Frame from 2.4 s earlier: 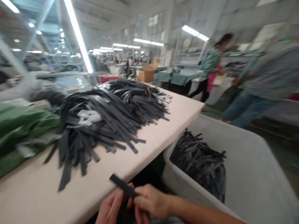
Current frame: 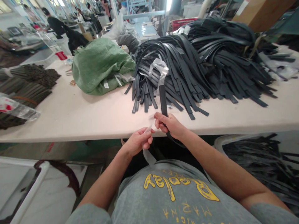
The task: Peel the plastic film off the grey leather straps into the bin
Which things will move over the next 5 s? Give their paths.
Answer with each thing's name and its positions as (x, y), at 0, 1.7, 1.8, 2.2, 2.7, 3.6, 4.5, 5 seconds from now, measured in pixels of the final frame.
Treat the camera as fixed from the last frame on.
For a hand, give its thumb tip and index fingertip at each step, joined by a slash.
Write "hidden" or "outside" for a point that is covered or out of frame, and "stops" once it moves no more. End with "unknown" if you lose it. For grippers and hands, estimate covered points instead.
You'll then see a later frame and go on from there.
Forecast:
grey leather strap: (164, 109) (165, 123) (156, 133) (137, 155) (133, 153) (129, 149) (135, 148) (143, 150)
clear plastic film sleeve: (149, 144) hidden (92, 167) (112, 151) (114, 150) (116, 149) (119, 151) (126, 149)
right hand: (155, 114)/(154, 123) (163, 130)/(161, 139) (158, 138)/(158, 147) (142, 162)/(150, 170) (136, 160)/(143, 166) (132, 152)/(126, 146) (137, 149)/(131, 139) (147, 160)/(141, 154)

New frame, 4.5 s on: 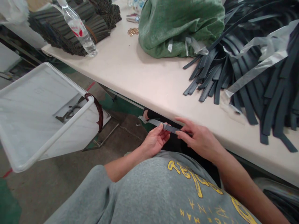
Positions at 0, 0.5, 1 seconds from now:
grey leather strap: (173, 130) (183, 137) (206, 154)
clear plastic film sleeve: (153, 123) (160, 126) (174, 134)
right hand: (177, 132)/(174, 120) (189, 150)/(183, 141) (254, 174)/(236, 172)

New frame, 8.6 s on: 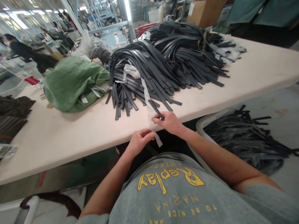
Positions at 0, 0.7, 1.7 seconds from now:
grey leather strap: (157, 111) (176, 109) (180, 139)
clear plastic film sleeve: (150, 111) (157, 114) (154, 112)
left hand: (156, 133)/(156, 132) (168, 134)/(166, 137) (171, 123)/(169, 125)
right hand: (153, 120)/(154, 122) (169, 117)/(166, 124) (175, 147)/(175, 158)

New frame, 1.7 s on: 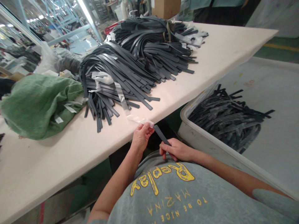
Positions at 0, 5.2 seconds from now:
grey leather strap: (162, 136) (136, 124)
right hand: (158, 146)/(161, 155) (137, 121)/(132, 126)

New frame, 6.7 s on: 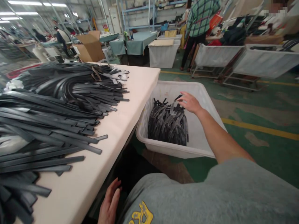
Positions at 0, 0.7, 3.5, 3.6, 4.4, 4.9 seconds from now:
grey leather strap: hidden hidden (114, 130) (111, 126) (114, 123) (92, 151)
clear plastic film sleeve: hidden hidden hidden hidden outside (21, 194)
right hand: (177, 104)/(176, 103) (97, 143)/(95, 139) (103, 126)/(107, 130) (102, 127)/(107, 130) (107, 127)/(108, 128) (85, 162)/(91, 167)

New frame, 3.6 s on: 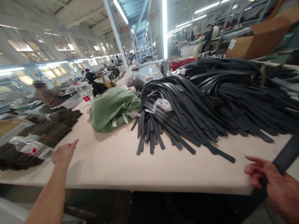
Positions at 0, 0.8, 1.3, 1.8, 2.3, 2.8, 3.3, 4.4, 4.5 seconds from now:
grey leather strap: (276, 168) (283, 169) (227, 170) (198, 163) (227, 223) outside outside outside outside
clear plastic film sleeve: hidden (152, 108) (171, 145) (188, 161) (188, 155) (195, 157) (184, 151) (66, 223) outside
left hand: (76, 141)/(74, 147) (149, 112)/(149, 116) (171, 170)/(170, 167) (203, 199)/(203, 198) (208, 193)/(202, 195) (214, 192)/(211, 194) (205, 188)/(204, 188) unknown
right hand: (262, 158)/(250, 161) (265, 163)/(250, 160) (217, 173)/(206, 175) (191, 172)/(192, 175) outside outside outside outside outside

